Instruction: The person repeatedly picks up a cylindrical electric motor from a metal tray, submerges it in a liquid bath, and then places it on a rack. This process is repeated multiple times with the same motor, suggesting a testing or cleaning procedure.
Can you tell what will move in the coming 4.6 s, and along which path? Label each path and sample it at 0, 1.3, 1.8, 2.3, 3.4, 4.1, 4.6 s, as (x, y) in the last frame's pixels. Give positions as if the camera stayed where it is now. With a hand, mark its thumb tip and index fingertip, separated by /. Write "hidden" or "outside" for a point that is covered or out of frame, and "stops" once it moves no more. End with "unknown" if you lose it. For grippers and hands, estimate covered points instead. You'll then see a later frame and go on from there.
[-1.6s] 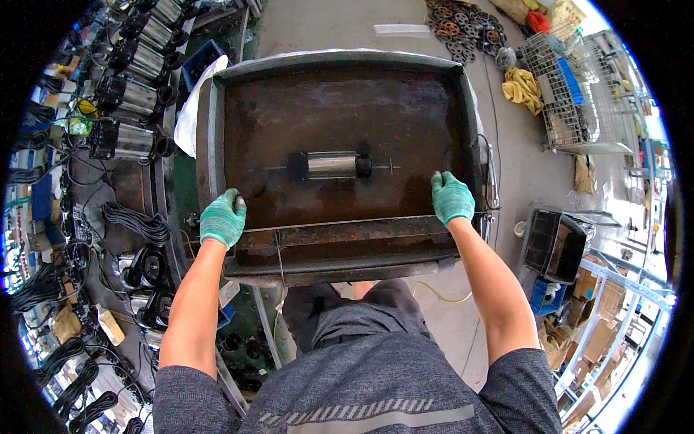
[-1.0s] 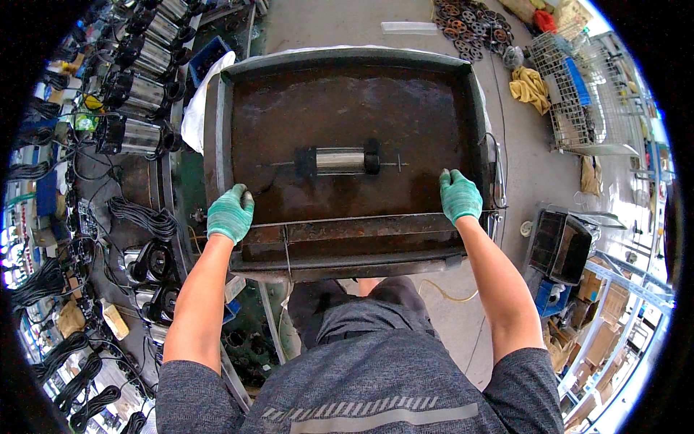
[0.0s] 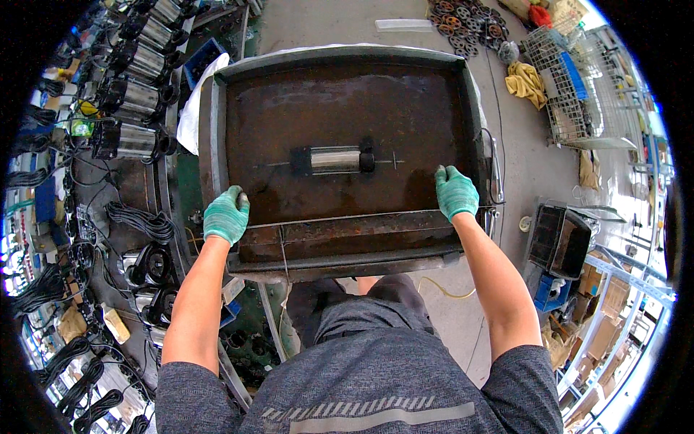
left hand: (243, 194)/(239, 191) (243, 195)/(239, 192) (243, 195)/(239, 192) (243, 195)/(239, 192) (243, 196)/(238, 192) (285, 181)/(281, 170) (359, 151)/(356, 154)

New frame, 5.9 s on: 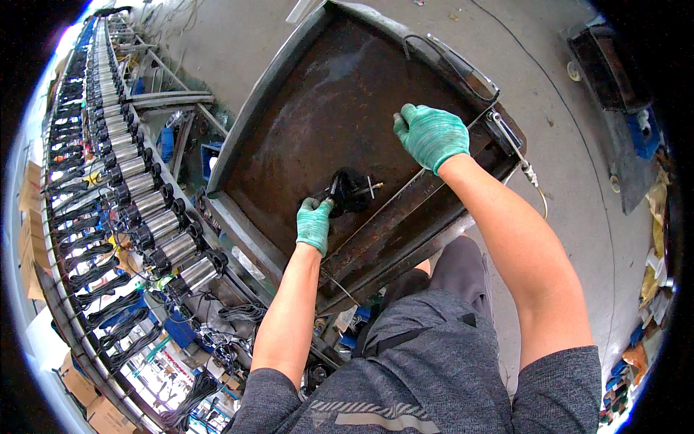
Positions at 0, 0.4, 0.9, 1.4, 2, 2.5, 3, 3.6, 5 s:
steel and black cylindrical pump motor: (343, 192) (340, 197) (279, 260) (321, 298) (365, 276) (378, 258) (370, 266) stops
metal T-handle plug rod: hidden hidden (234, 284) (280, 337) (322, 321) (329, 304) (328, 293) stops
metal T-handle air fitting: (369, 189) (367, 196) (323, 262) (389, 242) (430, 220) (437, 203) hidden hidden hidden
left hand: (327, 199)/(322, 205) (324, 206)/(317, 214) (274, 276)/(265, 290) (360, 304)/(342, 309) (411, 287)/(394, 280) (330, 315)/(318, 302) (322, 304)/(317, 291) (331, 307)/(320, 296) (318, 291)/(326, 288)
right hand: (401, 117)/(411, 120) (400, 117)/(412, 119) (357, 190)/(367, 183) (386, 235)/(389, 241) (426, 215)/(425, 223) (431, 206)/(432, 205) (372, 233)/(374, 214) (368, 241)/(373, 228) (370, 240)/(372, 227)

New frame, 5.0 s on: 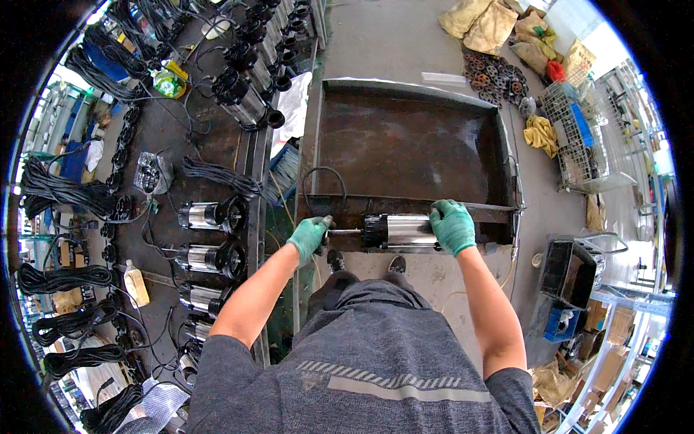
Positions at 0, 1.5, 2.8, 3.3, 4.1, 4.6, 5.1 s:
metal T-handle plug rod: (339, 231) (312, 207) hidden hidden hidden hidden hidden
metal T-handle air fitting: hidden hidden (445, 233) (448, 232) (458, 233) (453, 232) (498, 228)
left hand: (332, 219)/(333, 225) (296, 200)/(294, 204) (369, 245)/(367, 220) (371, 244)/(370, 218) (373, 245)/(371, 218) (332, 197)/(325, 182) (332, 209)/(334, 220)
right hand: (435, 210)/(437, 206) (435, 210)/(437, 207) (446, 234)/(452, 242) (455, 233)/(448, 226) (466, 226)/(455, 228) (454, 234)/(449, 224) (503, 237)/(505, 232)

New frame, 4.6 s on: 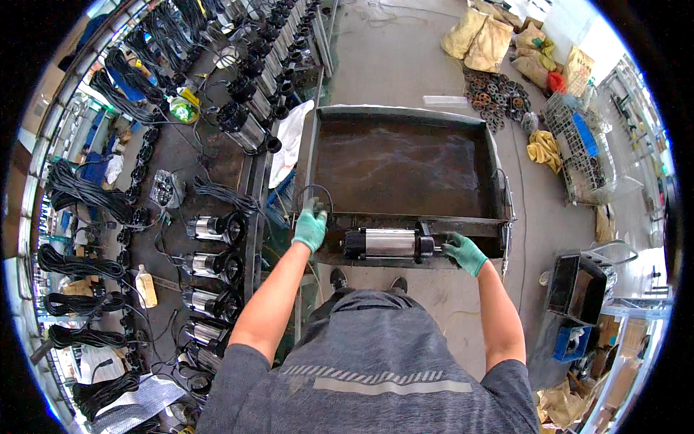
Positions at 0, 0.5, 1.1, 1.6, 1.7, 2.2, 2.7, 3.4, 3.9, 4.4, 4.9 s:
steel and black cylindrical pump motor: (388, 243) (388, 243) (449, 240) (457, 240) (456, 240) (456, 239) (443, 238) (425, 238) (430, 237) (382, 241) (386, 241)
metal T-handle air fitting: (442, 248) (492, 245) hidden hidden hidden hidden hidden hidden hidden hidden hidden
left hand: (326, 213)/(321, 200) (321, 222)/(325, 234) (351, 198)/(380, 205) (389, 207)/(410, 212) (392, 208)/(412, 212) (397, 207)/(416, 214) (332, 188)/(350, 196) (314, 212)/(332, 218) (319, 206)/(336, 210) (294, 251)/(294, 252) (262, 191)/(248, 179)
right hand: (443, 250)/(439, 241) (497, 254)/(499, 249) (474, 242)/(475, 240) (466, 246)/(468, 242) (466, 247)/(468, 242) (467, 247)/(469, 243) (468, 248)/(474, 244) (458, 244)/(461, 238) (463, 248)/(460, 235) (421, 236)/(421, 230) (428, 236)/(424, 230)

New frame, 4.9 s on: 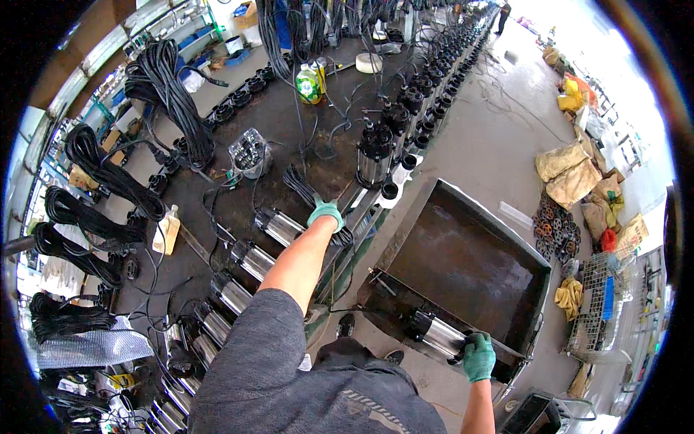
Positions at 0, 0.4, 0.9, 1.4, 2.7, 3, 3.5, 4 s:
steel and black cylindrical pump motor: (442, 337) (439, 335) (443, 336) (442, 337) (440, 336) (433, 318) (317, 197) (314, 200)
coiled black power cable: (312, 200) (295, 173) (261, 17) (243, 19) (247, 84) stops
left hand: (342, 221)/(332, 200) (299, 162)/(303, 159) (259, 92)/(272, 58) (251, 69)/(254, 42) (361, 271)/(366, 273) (356, 244)/(359, 245) (280, 165)/(281, 157) (311, 211)/(311, 203)
right hand: (471, 344)/(470, 339) (471, 342)/(470, 336) (473, 343)/(471, 338) (473, 344)/(472, 339) (473, 353)/(474, 335) (471, 339)/(469, 332) (348, 193)/(354, 196) (394, 226)/(396, 221)

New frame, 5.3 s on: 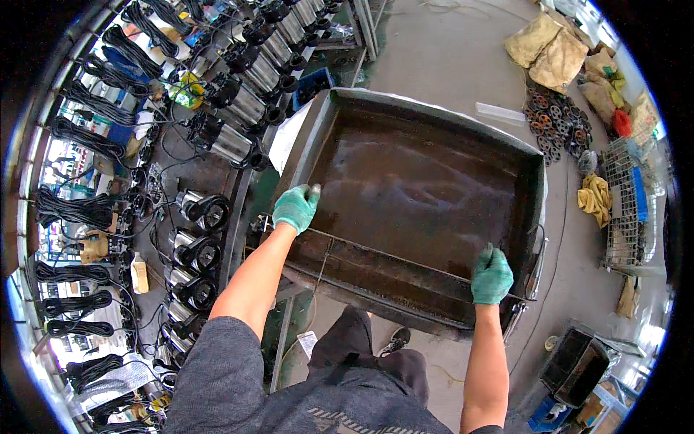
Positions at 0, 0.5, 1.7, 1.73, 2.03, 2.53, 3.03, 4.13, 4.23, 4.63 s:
steel and black cylindrical pump motor: (226, 139) (226, 139) (226, 139) (226, 139) (226, 139) (226, 139) (226, 139) (260, 139) (280, 117) (399, 140)
rectangular metal water tank cart: (412, 208) (415, 167) (425, 108) (427, 108) (428, 104) (432, 103) (431, 100) (433, 105) stops
left hand: (318, 185)/(308, 195) (332, 141)/(322, 152) (357, 74)/(347, 86) (358, 74)/(348, 86) (364, 77)/(355, 88) (361, 79)/(353, 90) (368, 77)/(358, 88) (232, 106)/(242, 109) (245, 84)/(262, 101) (317, 94)/(337, 108)
right hand: (488, 246)/(488, 258) (501, 184)/(502, 197) (509, 110)/(512, 124) (509, 110)/(513, 124) (514, 111)/(517, 125) (508, 116)/(511, 130) (506, 116)/(510, 129) (427, 134)/(426, 139) (401, 138)/(401, 136) (454, 151)/(450, 139)

